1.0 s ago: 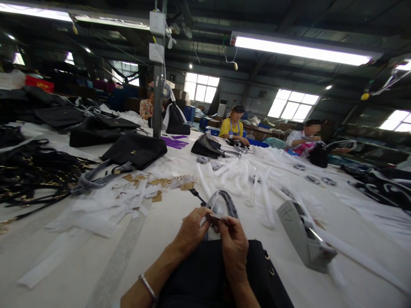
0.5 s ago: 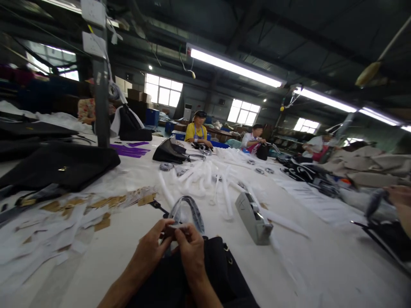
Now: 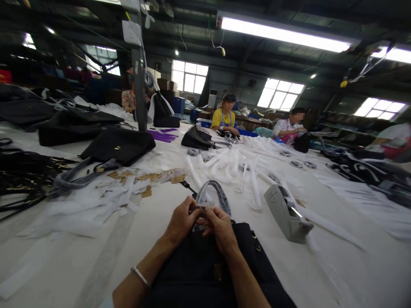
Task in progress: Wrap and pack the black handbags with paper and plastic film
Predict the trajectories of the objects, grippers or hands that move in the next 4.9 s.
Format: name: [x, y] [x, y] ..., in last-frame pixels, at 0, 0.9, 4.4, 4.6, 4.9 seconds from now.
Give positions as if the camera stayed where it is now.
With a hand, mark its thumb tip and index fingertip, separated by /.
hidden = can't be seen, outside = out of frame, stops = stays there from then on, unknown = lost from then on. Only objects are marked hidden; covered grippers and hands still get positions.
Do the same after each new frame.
black handbag with film-wrapped handles: [205, 265] [204, 269] hidden [228, 267] [205, 287]
small white wrapping piece: [201, 210] [206, 213] hidden [201, 232] [203, 222]
left hand: [200, 209]/[195, 211] [203, 209]/[203, 208] unknown
right hand: [205, 208]/[201, 210] [215, 206]/[216, 208] unknown

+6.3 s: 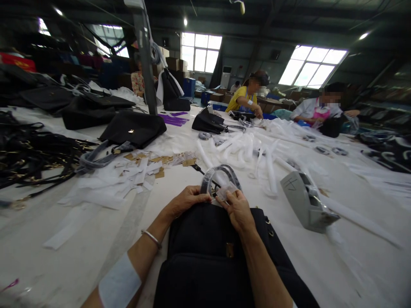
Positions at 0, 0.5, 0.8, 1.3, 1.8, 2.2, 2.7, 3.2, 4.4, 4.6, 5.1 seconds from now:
black handbag with film-wrapped handles: [218, 257] [217, 259] [214, 245] [218, 256] [220, 264] [225, 279] [231, 294] [259, 246] [212, 284] [212, 294] [216, 288]
small white wrapping piece: [222, 196] [214, 191] [216, 191] [216, 195] [219, 197] hidden hidden hidden hidden hidden hidden
left hand: [210, 197]/[211, 201] [213, 199]/[211, 199] [208, 197]/[208, 195] [212, 203]/[211, 202] [211, 207]/[209, 203] [208, 208]/[204, 203] [207, 192]/[200, 197] [131, 242]/[162, 200] [218, 268]/[206, 258] [219, 283]/[203, 263] outside/[199, 287]
right hand: [225, 189]/[229, 187] [219, 193]/[223, 183] [218, 190]/[218, 181] [220, 192]/[218, 187] [225, 189]/[224, 185] [196, 278]/[194, 247] outside [383, 290]/[344, 256] [223, 271]/[234, 281] [235, 278]/[244, 284] [241, 216]/[245, 223]

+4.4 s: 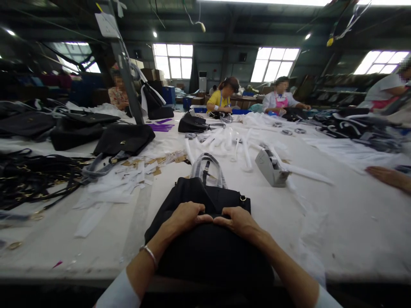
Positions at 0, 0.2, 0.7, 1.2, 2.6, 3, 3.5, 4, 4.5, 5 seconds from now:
black handbag with film-wrapped handles: [209, 229] [208, 230] [211, 228] [213, 228] [210, 234] [211, 242] [222, 231] [224, 223] [226, 221] [221, 223]
left hand: [211, 218]/[203, 217] [212, 223]/[201, 218] [214, 232]/[198, 224] [220, 223]/[203, 220] [210, 216]/[208, 219] [210, 231]/[213, 225] [235, 243]/[249, 225] [239, 210]/[247, 212] [255, 200]/[252, 199] [257, 203]/[250, 196]
right hand: [215, 219]/[223, 224] [221, 216]/[228, 220] [225, 185]/[228, 190] [237, 176]/[239, 181] [238, 219]/[235, 231] [242, 195]/[244, 196] [249, 167]/[251, 181] [257, 194]/[268, 206] [267, 226]/[282, 227] [254, 214]/[263, 221]

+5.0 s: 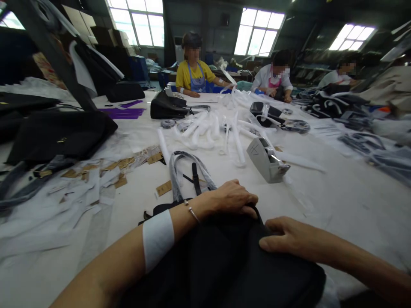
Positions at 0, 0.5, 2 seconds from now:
black handbag with film-wrapped handles: [215, 257] [211, 252] [196, 268]
left hand: [259, 220]/[249, 208] [198, 176]/[195, 181] [171, 198]/[168, 209]
right hand: [260, 245]/[271, 249] [265, 247]/[263, 245] outside

